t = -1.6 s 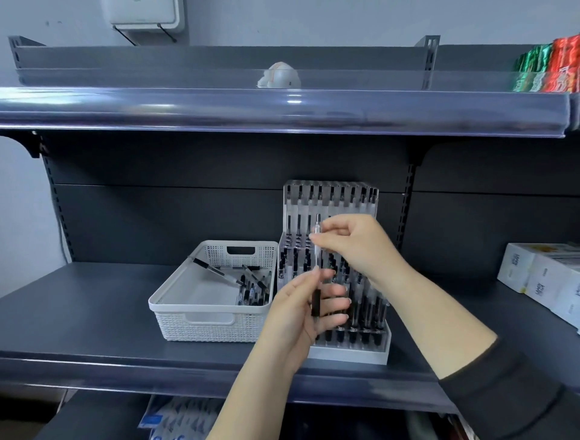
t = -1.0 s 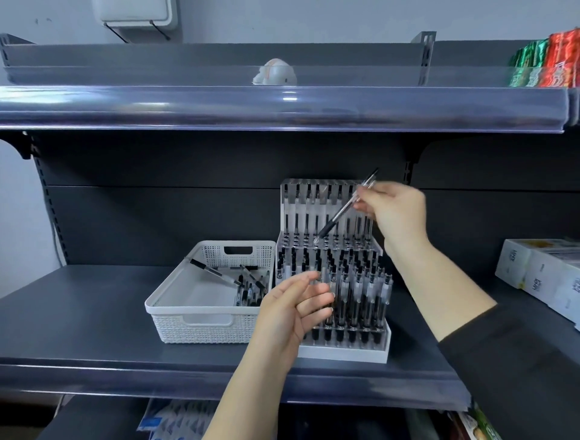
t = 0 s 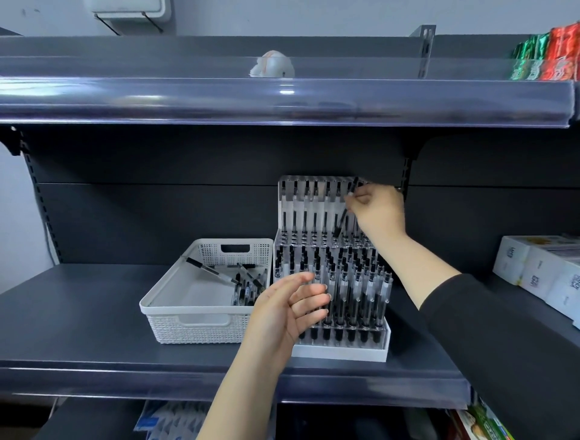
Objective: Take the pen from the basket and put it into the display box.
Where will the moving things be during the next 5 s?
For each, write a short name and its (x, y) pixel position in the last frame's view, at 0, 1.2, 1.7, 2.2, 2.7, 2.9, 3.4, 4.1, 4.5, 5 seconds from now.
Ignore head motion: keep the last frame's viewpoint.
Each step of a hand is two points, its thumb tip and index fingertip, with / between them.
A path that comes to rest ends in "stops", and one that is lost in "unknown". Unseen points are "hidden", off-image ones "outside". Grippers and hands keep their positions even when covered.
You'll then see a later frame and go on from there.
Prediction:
bunch of black gel pens: (246, 286) (246, 286) (246, 286) (246, 286) (227, 293) (226, 292) (227, 293) (220, 275) (205, 257) (203, 269)
left hand: (306, 275)/(316, 275) (207, 239)/(214, 239) (214, 262)/(206, 253) (221, 286)/(230, 277) (216, 281)/(225, 269) (218, 281)/(217, 284) (225, 282)/(227, 287) (228, 267)/(235, 273) (227, 242)/(226, 239) (225, 256)/(226, 252)
right hand: (348, 192)/(350, 197) (272, 187)/(268, 202) (228, 268)/(244, 252) (240, 284)/(249, 279) (239, 285)/(250, 278) (241, 285)/(248, 283) (235, 287)/(241, 285) (223, 279)/(224, 275) (212, 257)/(217, 243) (202, 282)/(208, 258)

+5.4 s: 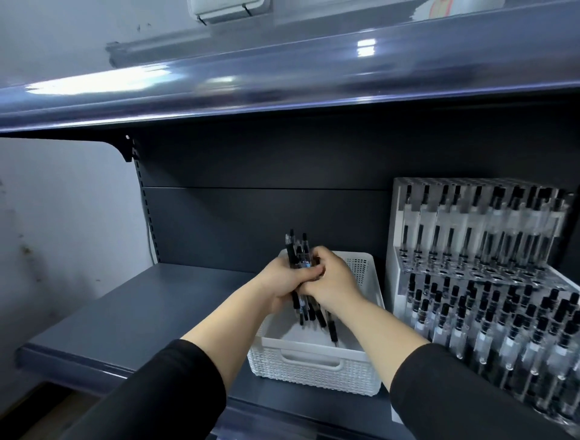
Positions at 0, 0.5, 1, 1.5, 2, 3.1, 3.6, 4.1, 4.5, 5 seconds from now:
bunch of black gel pens: (306, 281) (307, 241) (357, 260) (437, 306) (474, 317) outside outside outside (483, 408) (484, 408)
black gel pen: hidden hidden hidden hidden hidden (447, 325) (445, 322) (467, 218) (449, 326) hidden
left hand: (322, 268)/(321, 264) (322, 217)/(325, 224) (352, 231)/(387, 247) (405, 260)/(431, 278) (425, 270)/(456, 280) (500, 358)/(512, 344) (515, 367)/(512, 338) (466, 339)/(479, 332) (424, 301)/(461, 311) (456, 332)/(459, 327)
right hand: (299, 287)/(299, 259) (285, 256)/(300, 236) (315, 270)/(324, 268) (396, 299)/(397, 275) (430, 319)/(443, 250) (427, 274)/(423, 276) (427, 270)/(425, 275) (548, 152)/(545, 160) (490, 362)/(479, 318) (465, 318)/(448, 293)

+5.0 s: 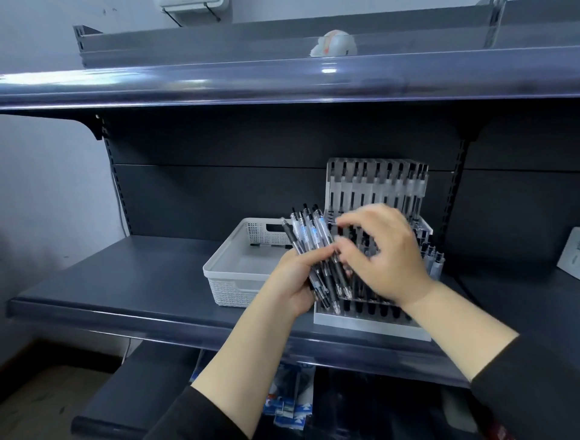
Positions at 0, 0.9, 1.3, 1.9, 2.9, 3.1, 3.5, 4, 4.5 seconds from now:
bunch of black gel pens: (320, 259) (334, 261) (314, 253) (319, 258) (333, 264) (322, 260) (313, 252) stops
black gel pen: (300, 251) (322, 213) (351, 198) (333, 246) hidden hidden hidden hidden hidden
black gel pen: hidden hidden hidden hidden (368, 252) (379, 213) (393, 173) (379, 191) hidden
left hand: (341, 250)/(344, 247) (360, 254)/(361, 251) (332, 235)/(341, 235) (336, 245)/(343, 242) (361, 256)/(361, 249) (347, 254)/(350, 249) (339, 248)/(342, 243) stops
right hand: (336, 233)/(332, 222) (309, 172)/(308, 182) (364, 183)/(367, 193) (339, 267)/(337, 253) (363, 216)/(362, 217) (391, 184)/(389, 188) (399, 156)/(395, 163) (385, 168)/(394, 184) (390, 182)/(390, 189)

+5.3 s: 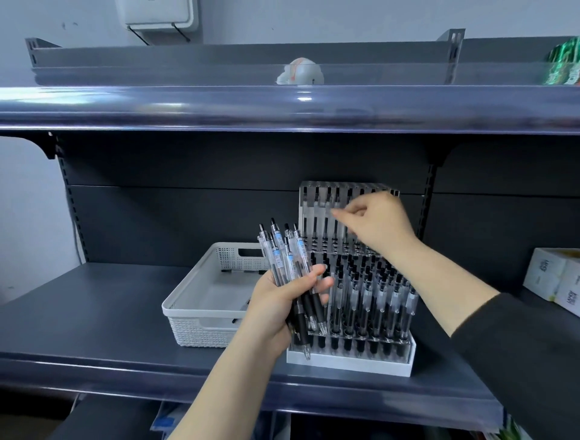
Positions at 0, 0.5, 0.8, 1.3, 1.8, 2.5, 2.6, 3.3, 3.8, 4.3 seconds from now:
bunch of black gel pens: (293, 281) (304, 287) (300, 288) (291, 289) (279, 293) (276, 293) (276, 292) (277, 289) (288, 289) (317, 302)
black gel pen: hidden (324, 281) (327, 277) (320, 276) (361, 204) (343, 227) hidden hidden hidden hidden
left hand: (320, 277)/(320, 268) (334, 281)/(339, 267) (332, 282)/(337, 266) (321, 284)/(325, 269) (306, 285)/(308, 269) (304, 284)/(304, 268) (303, 284)/(303, 268) (304, 280)/(304, 266) (317, 285)/(318, 268) (348, 302)/(355, 288)
right hand: (331, 207)/(342, 224) (314, 255)/(315, 260) (312, 249)/(325, 258) (318, 245)/(327, 264) (367, 192)/(366, 205) (352, 213)/(352, 221) (355, 212)/(354, 218) (351, 216)/(349, 222) (333, 214)/(334, 234) (325, 255)/(316, 263)

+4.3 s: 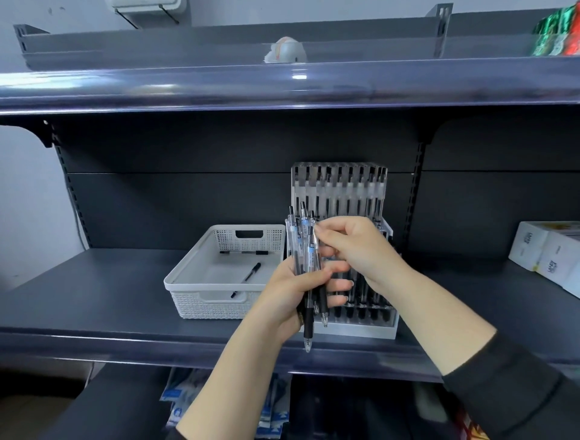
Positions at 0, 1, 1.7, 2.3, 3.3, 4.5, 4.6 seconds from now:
bunch of black gel pens: (305, 270) (289, 265) (275, 264) (271, 264) (264, 259) (292, 261) (293, 261)
black gel pen: (319, 268) (316, 247) (330, 187) (321, 205) hidden hidden hidden
left hand: (334, 269)/(340, 256) (317, 254)/(319, 244) (300, 255)/(299, 245) (296, 255)/(296, 245) (288, 250)/(287, 240) (325, 253)/(327, 248) (324, 250)/(328, 247)
right hand: (313, 228)/(305, 236) (314, 219)/(319, 235) (332, 172)/(335, 185) (322, 185)/(329, 202) (328, 187)/(329, 193) (288, 234)/(301, 242) (294, 235)/(303, 244)

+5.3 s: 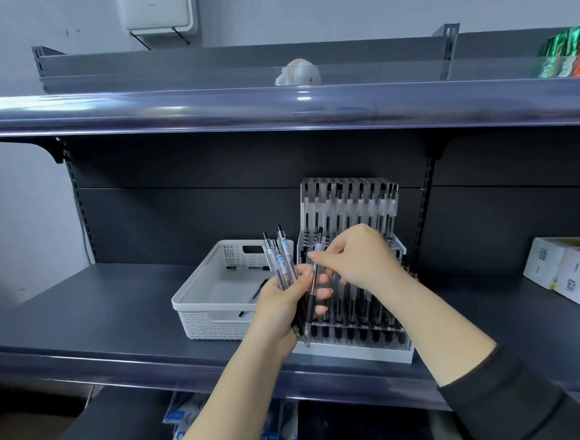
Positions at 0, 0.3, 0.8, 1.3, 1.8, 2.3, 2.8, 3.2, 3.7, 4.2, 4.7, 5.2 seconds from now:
bunch of black gel pens: (287, 279) (279, 283) (271, 282) (268, 282) (266, 281) (269, 281) (286, 278) (302, 285) (283, 290) (269, 290) (263, 290) (263, 284)
black gel pen: (314, 284) (331, 219) (329, 196) hidden hidden hidden hidden hidden hidden hidden hidden hidden
black gel pen: hidden hidden hidden hidden hidden hidden (292, 269) (315, 269) (314, 252) (325, 198) (313, 221) hidden
left hand: (314, 268)/(324, 270) (301, 268)/(307, 267) (293, 266)/(298, 266) (290, 267)/(296, 266) (287, 267)/(293, 265) (291, 265)/(296, 265) (310, 263)/(315, 263) (327, 268)/(340, 276) (306, 269)/(321, 268) (287, 270)/(301, 270) (282, 270)/(296, 269) (280, 264)/(293, 264)
right hand: (309, 247)/(320, 266) (337, 194)/(335, 212) (334, 186)/(332, 203) (335, 210)/(331, 216) (337, 212)/(328, 216) (331, 212)/(327, 218) (300, 221)/(303, 230) (302, 248)/(309, 253) (317, 233)/(318, 242) (329, 189)/(330, 197) (319, 206)/(316, 216) (319, 209)/(315, 215)

